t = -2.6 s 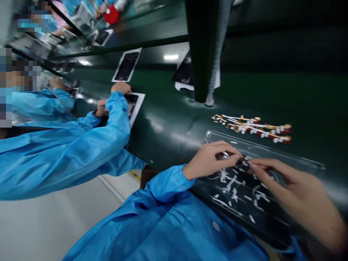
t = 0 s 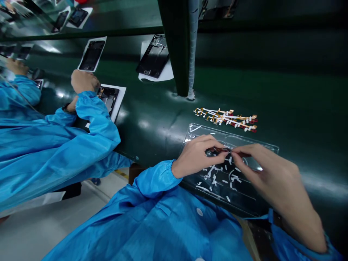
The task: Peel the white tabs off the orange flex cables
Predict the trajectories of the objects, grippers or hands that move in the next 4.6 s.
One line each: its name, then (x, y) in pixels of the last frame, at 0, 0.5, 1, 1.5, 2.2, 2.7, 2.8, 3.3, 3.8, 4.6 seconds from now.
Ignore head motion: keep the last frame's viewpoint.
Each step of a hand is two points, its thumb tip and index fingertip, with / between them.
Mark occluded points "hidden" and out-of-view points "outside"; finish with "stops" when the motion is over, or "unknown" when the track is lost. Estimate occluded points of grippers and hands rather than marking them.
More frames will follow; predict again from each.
orange flex cable: (231, 150) (227, 148) (229, 146) (228, 147) (226, 152) (206, 147) (205, 147) (221, 148) (225, 148) (214, 142)
left hand: (227, 154)/(226, 153) (230, 147)/(224, 150) (231, 150)/(231, 150) (227, 150)/(230, 151) (223, 154)/(224, 152) (224, 151)/(224, 152) (222, 150)/(224, 152) (223, 148)/(224, 147) (222, 151)/(226, 146) (200, 150)/(207, 148)
right hand: (235, 158)/(233, 153) (229, 155)/(229, 157) (232, 157)/(231, 149) (230, 153)/(230, 152) (230, 154)/(230, 158) (230, 150)/(231, 154) (231, 151)/(232, 154) (232, 153)/(232, 159) (232, 153)/(231, 155) (237, 155)/(237, 161)

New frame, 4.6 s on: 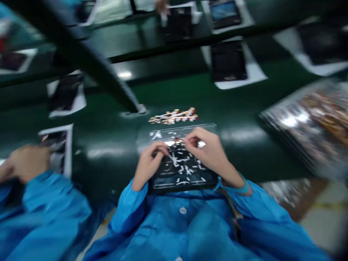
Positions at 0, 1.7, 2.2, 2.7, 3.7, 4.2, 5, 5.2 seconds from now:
orange flex cable: (179, 140) (105, 149) stops
orange flex cable: hidden hidden hidden hidden hidden (181, 112) (173, 156) (174, 155)
right hand: (186, 143)/(187, 148) (222, 209)/(215, 204) unknown

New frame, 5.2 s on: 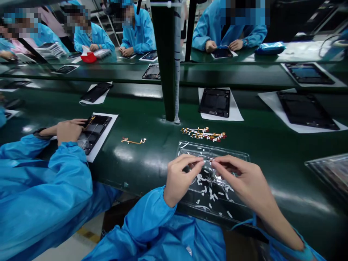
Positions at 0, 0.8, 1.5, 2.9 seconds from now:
orange flex cable: (208, 162) (205, 166) (209, 171) (204, 169)
left hand: (203, 163)/(205, 160) (195, 171)/(202, 165) (203, 171)/(206, 168) (193, 159)/(195, 156)
right hand: (213, 165)/(210, 167) (209, 169)/(209, 172) (208, 168)/(204, 171) (211, 184)/(208, 186)

